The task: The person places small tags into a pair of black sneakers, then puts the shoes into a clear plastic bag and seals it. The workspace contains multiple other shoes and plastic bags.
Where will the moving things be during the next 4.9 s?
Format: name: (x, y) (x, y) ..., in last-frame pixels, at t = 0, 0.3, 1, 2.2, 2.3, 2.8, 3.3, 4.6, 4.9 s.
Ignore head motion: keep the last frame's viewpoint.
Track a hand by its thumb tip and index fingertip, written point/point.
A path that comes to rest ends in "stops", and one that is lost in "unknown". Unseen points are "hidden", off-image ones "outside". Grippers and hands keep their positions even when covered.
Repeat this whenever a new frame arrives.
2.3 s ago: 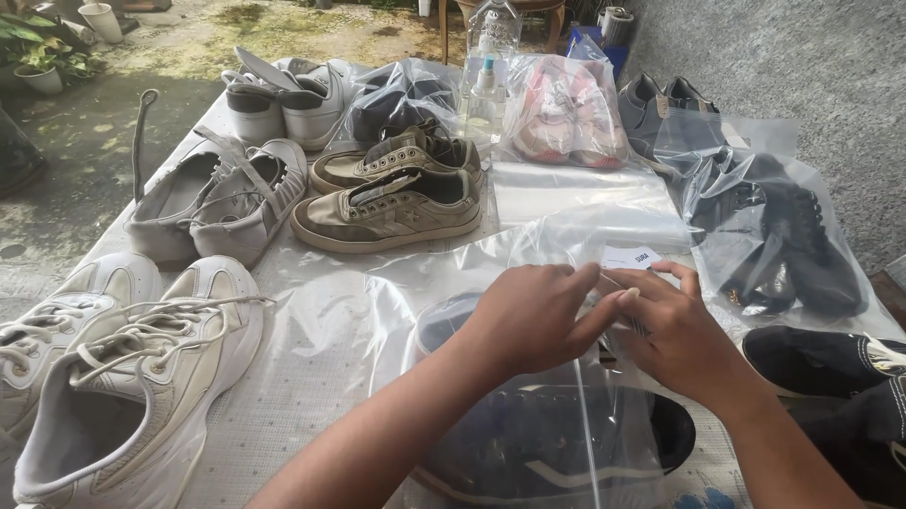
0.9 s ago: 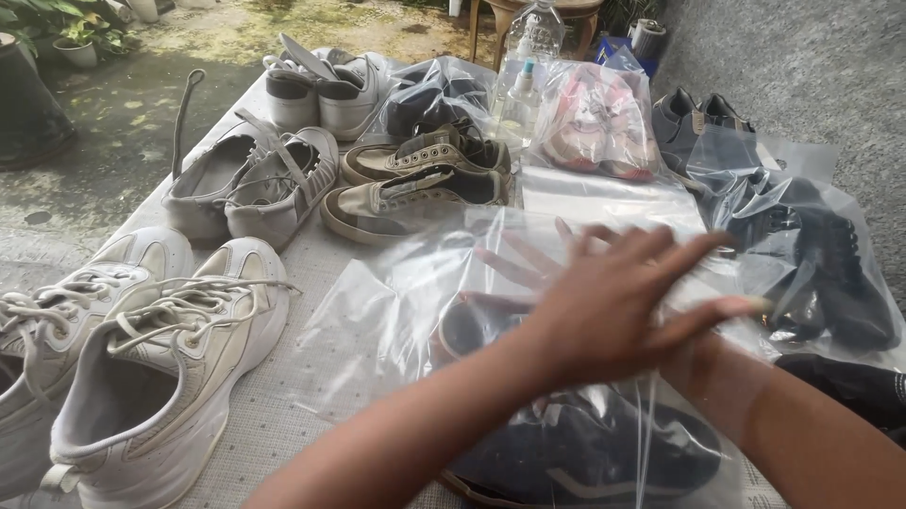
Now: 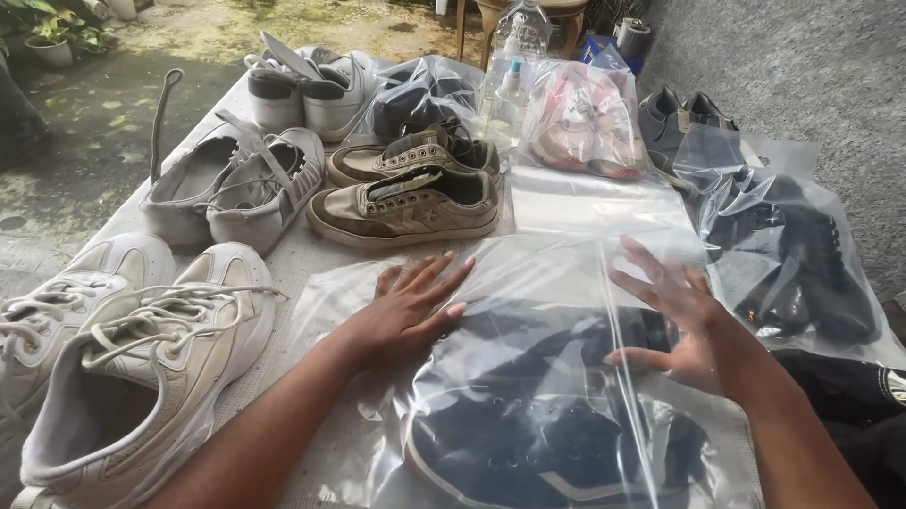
clear plastic bag: (517, 368) (514, 361) (509, 362) (478, 349) (475, 345) (470, 346) (476, 348) (506, 340) (509, 362)
black sneaker with white stripe: (545, 342) (545, 342) (545, 342) (559, 329) (596, 322) (791, 297) hidden (745, 319) (668, 332)
left hand: (458, 308)/(475, 262) (465, 305)/(482, 265) (667, 332)/(631, 303) (541, 300)/(550, 264) (528, 304)/(559, 253) (539, 314)/(569, 260) (569, 318)/(596, 250) (655, 298)/(628, 250) (686, 289)/(649, 237)
right hand: (617, 371)/(616, 266) (689, 304)/(656, 290) (685, 337)/(635, 301) (680, 318)/(708, 248) (721, 300)/(745, 239) outside/(884, 299) unknown

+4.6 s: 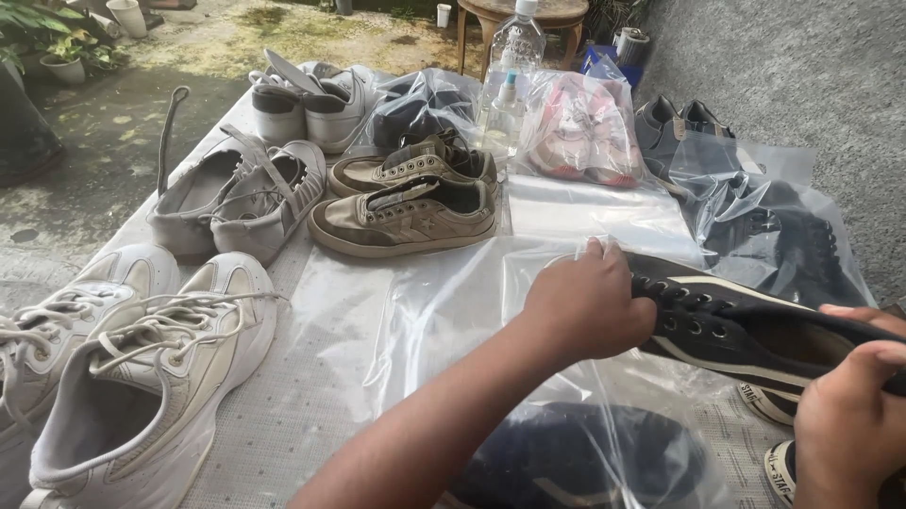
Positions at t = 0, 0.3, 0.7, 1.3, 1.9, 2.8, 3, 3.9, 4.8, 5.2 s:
clear plastic bag: (495, 346) (499, 368) (522, 364) (513, 368) (482, 357) (490, 363) (490, 365) (493, 356) (521, 349) (517, 344)
black sneaker with white stripe: (729, 325) (653, 338) (613, 335) (569, 321) (540, 316) (503, 311) (501, 308) (448, 316) (490, 322) (492, 308)
left hand: (639, 304)/(615, 258) (668, 295)/(635, 245) (732, 301)/(705, 272) (707, 411)/(677, 299) (643, 368)/(637, 306) (511, 303)/(473, 274) (512, 299)/(482, 273) (544, 315)/(517, 277) (490, 351)/(462, 264) (495, 358)/(473, 271)
right hand: (891, 341)/(827, 327) (787, 311)/(817, 272) (756, 303)/(769, 272) (687, 301)/(709, 278) (629, 360)/(623, 311) (572, 359)/(603, 298) (555, 358)/(587, 314) (574, 347)/(575, 316) (581, 367)/(598, 300) (553, 346)/(566, 306)

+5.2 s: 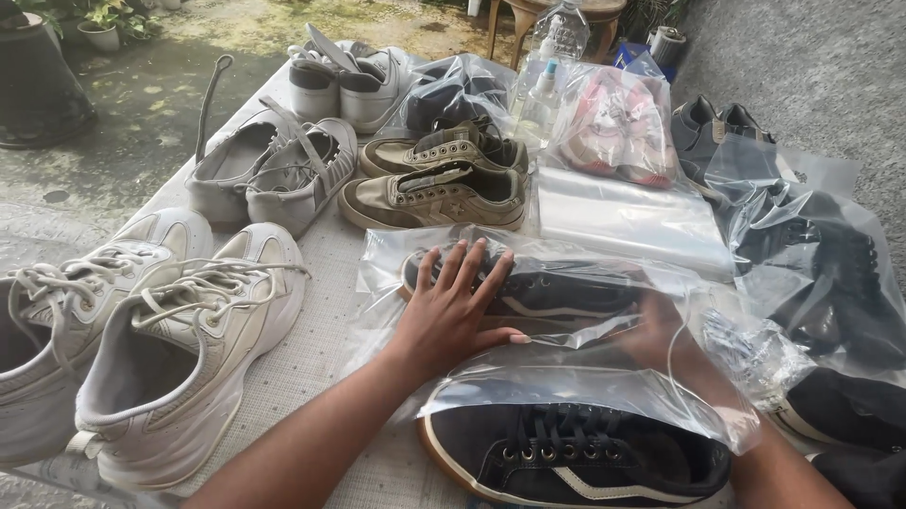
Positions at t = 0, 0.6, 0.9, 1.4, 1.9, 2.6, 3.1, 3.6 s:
clear plastic bag: (545, 332) (541, 334) (539, 334) (544, 329) (538, 321) (527, 320) (539, 315) (535, 351)
black sneaker with white stripe: (524, 294) (521, 279) (505, 273) (495, 271) (493, 271) (496, 280) (509, 287) (509, 287)
left hand: (524, 344)/(508, 255) (499, 301)/(478, 237) (475, 275)/(453, 230) (478, 293)/(446, 224) (493, 303)/(488, 234) (464, 345)/(466, 239) (491, 391)/(481, 386) (456, 425)/(458, 417)
right hand: (579, 338)/(595, 299) (585, 318)/(610, 281) (582, 316)/(599, 301) (732, 289)/(732, 281) (490, 282)/(492, 232) (616, 346)/(615, 248) (684, 409)/(679, 399) (806, 454)/(757, 443)

